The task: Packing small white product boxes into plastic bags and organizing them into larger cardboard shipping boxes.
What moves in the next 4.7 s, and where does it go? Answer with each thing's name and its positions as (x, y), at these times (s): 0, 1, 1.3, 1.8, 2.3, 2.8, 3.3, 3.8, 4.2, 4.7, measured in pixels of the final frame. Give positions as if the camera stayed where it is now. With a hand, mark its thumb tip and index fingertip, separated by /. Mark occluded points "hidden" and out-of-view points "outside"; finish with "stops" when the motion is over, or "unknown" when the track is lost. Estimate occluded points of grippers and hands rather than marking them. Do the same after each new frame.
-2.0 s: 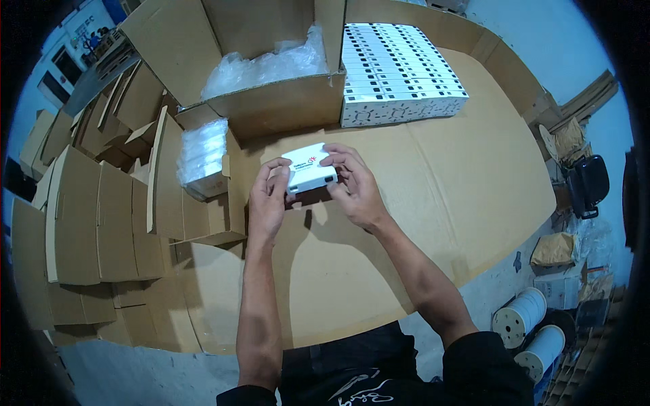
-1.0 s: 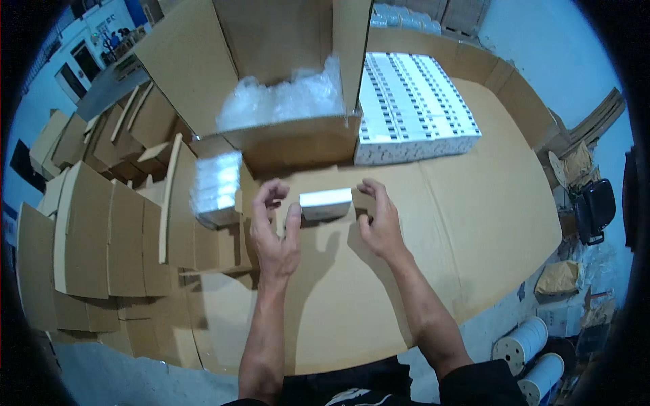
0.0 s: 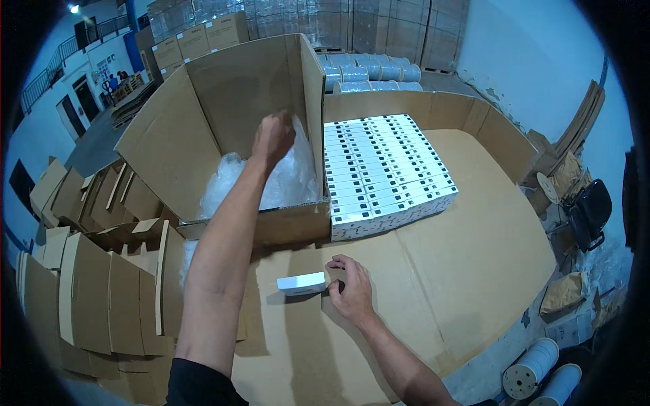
clear plastic bag: (291, 157) (275, 160) (282, 144) (244, 102) (314, 323) (314, 331) (313, 333) (316, 335) (304, 325) (300, 324)
left hand: (291, 124)/(290, 123) (256, 138)/(249, 140) (255, 126)/(248, 122) (197, 79)/(205, 74) (298, 294)/(299, 289) (283, 318)/(269, 300) (307, 340)/(302, 341) (290, 328)/(292, 335) (275, 312)/(281, 320) (267, 311)/(278, 318)
right hand: (339, 282)/(339, 259) (340, 273)/(339, 255) (340, 273)/(339, 254) (350, 263)/(352, 249) (320, 311)/(323, 303) (330, 317)/(332, 324) (329, 309)/(329, 316) (328, 305)/(331, 308) (332, 336)/(332, 329) (335, 345)/(341, 349)

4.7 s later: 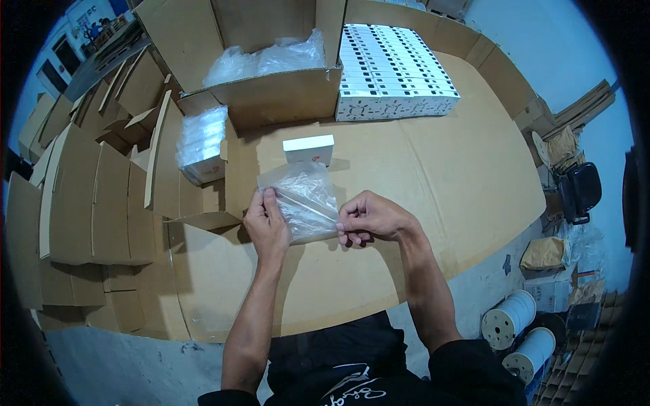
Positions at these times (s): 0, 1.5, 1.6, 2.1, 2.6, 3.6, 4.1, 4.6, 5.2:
small white box with logo: (308, 150) (308, 150) (308, 150) (308, 150) (313, 154) (332, 145) (328, 170) (320, 180) (314, 179)
clear plastic bag: (302, 203) (313, 202) (317, 204) (318, 199) (318, 192) (320, 196) (323, 201) (321, 198) (315, 181)
left hand: (267, 187)/(277, 199) (328, 214)/(304, 192) (329, 217)/(305, 193) (329, 223)/(304, 191) (329, 219)/(300, 184) (328, 220)/(301, 185) (329, 218)/(307, 189) (305, 192)/(301, 182) (298, 164)/(298, 157)
right hand: (338, 228)/(345, 233) (328, 202)/(330, 191) (325, 200)/(327, 191) (332, 163)/(312, 144) (330, 162)/(324, 137) (359, 147)/(366, 139) (349, 156)/(355, 148) (341, 162)/(344, 154) (337, 152)/(336, 152)

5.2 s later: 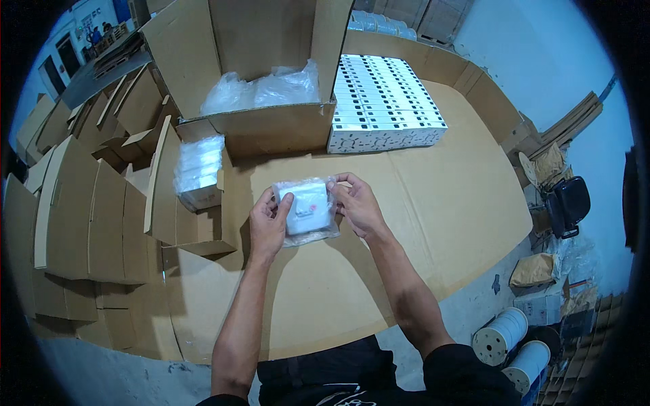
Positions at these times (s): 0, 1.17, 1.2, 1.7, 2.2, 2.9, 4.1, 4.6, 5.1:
small white box with logo: (306, 208) (302, 197) (301, 198) (305, 202) (306, 203) (300, 203) (307, 205) (235, 154) (203, 190)
clear plastic bag: (307, 211) (298, 192) (298, 194) (305, 199) (305, 202) (299, 199) (306, 205) (232, 153) (200, 189)
left hand: (291, 194)/(290, 187) (288, 194)/(282, 179) (290, 196)/(284, 182) (287, 195)/(285, 186) (290, 195)/(286, 195) (284, 191)/(275, 199) (303, 212)/(293, 188) (299, 283)/(281, 253) (299, 284)/(281, 254)
right hand: (329, 183)/(328, 183) (312, 202)/(316, 173) (312, 201)/(315, 173) (322, 187)/(314, 178) (321, 194)/(325, 195) (323, 199)/(317, 189) (327, 203)/(320, 190) (267, 163)/(262, 145) (233, 175)/(222, 160)

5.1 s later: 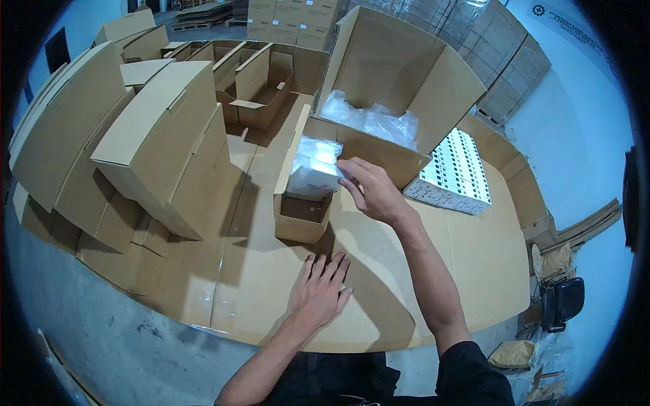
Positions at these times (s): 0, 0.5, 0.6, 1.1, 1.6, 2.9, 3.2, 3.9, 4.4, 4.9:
small white box with logo: (314, 181) (305, 190) (305, 192) (309, 189) stops
clear plastic bag: (314, 179) (305, 188) (305, 190) (310, 187) stops
small white box with logo: (479, 204) (479, 204) (479, 204) (479, 204) (479, 204) (424, 213) (392, 204) (387, 210) (395, 209) (395, 209)
left hand: (350, 290)/(346, 260) (349, 292)/(344, 260) (349, 292)/(344, 261) (351, 281)/(350, 250) (365, 230)/(367, 207) (379, 208)/(378, 202) (372, 205)/(369, 191) (368, 214)/(365, 187) (383, 125)/(390, 109) (380, 112)/(379, 115)
right hand: (344, 180)/(339, 164) (322, 188)/(320, 178) (320, 189)/(322, 181) (374, 220)/(376, 199) (468, 225)/(478, 211) (420, 222)/(428, 211) (391, 225)/(397, 217) (384, 228)/(397, 207) (398, 235)/(406, 207) (397, 237)/(404, 210)

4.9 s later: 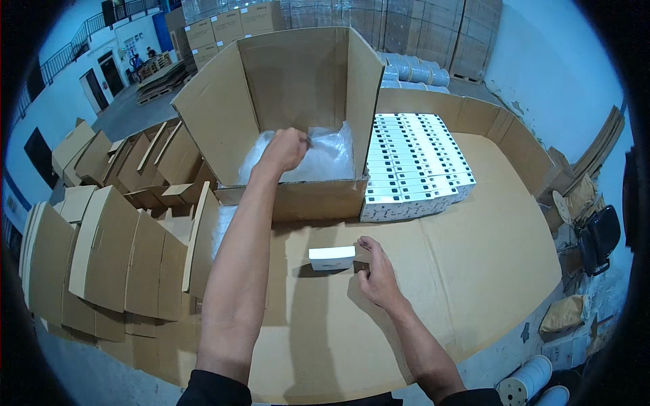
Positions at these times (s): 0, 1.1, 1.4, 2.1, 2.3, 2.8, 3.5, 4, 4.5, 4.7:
clear plastic bag: (315, 154) (339, 280) (327, 293) (338, 298) (350, 285) (346, 290) (343, 302) (340, 305) (338, 303) (337, 298)
left hand: (302, 142)/(305, 144) (317, 285)/(319, 279) (297, 276)/(306, 280) (316, 283)/(316, 280) (336, 299)/(333, 295) (332, 301)/(327, 283) (336, 299)/(333, 292) stops
right hand: (366, 270)/(365, 239) (352, 283)/(351, 278) (344, 305)/(345, 294) (347, 291)/(345, 292) (359, 270)/(354, 276) (369, 258)/(362, 268) (354, 281)/(359, 270) (352, 282)/(352, 279) (351, 282)/(356, 276) (351, 283)/(361, 267)

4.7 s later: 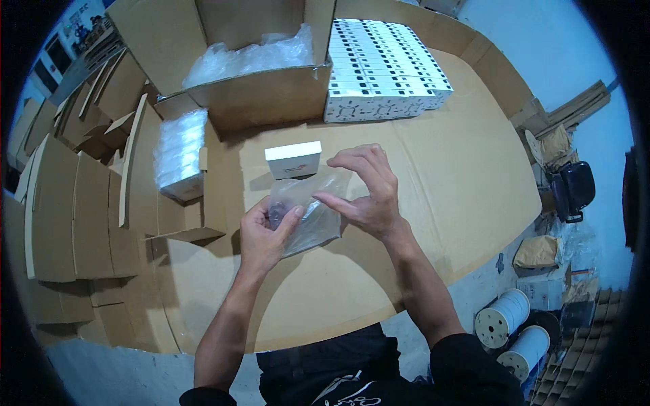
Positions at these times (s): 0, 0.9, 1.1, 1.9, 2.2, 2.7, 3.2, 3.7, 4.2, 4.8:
small white box with logo: (294, 160) (294, 160) (294, 160) (294, 160) (294, 160) (294, 160) (294, 160) (294, 160) (301, 147) (316, 144)
clear plastic bag: (307, 212) (296, 210) (292, 211) (299, 209) (299, 213) (308, 211) (305, 216) (302, 207) (299, 203) (300, 200)
left hand: (301, 210)/(296, 202) (293, 202)/(285, 204) (292, 204)/(282, 203) (297, 206)/(282, 203) (300, 209)/(284, 205) (319, 234)/(295, 204) (312, 240)/(296, 209) (307, 235)/(290, 201) (305, 233)/(286, 199) (306, 229)/(284, 195)
right hand: (321, 190)/(333, 168) (335, 196)/(337, 186) (326, 201)/(326, 186) (328, 190)/(323, 172) (322, 204)/(316, 195) (309, 205)/(302, 197) (313, 199)/(303, 198) (333, 156)/(323, 128) (322, 154)/(319, 136) (349, 148)/(357, 136)

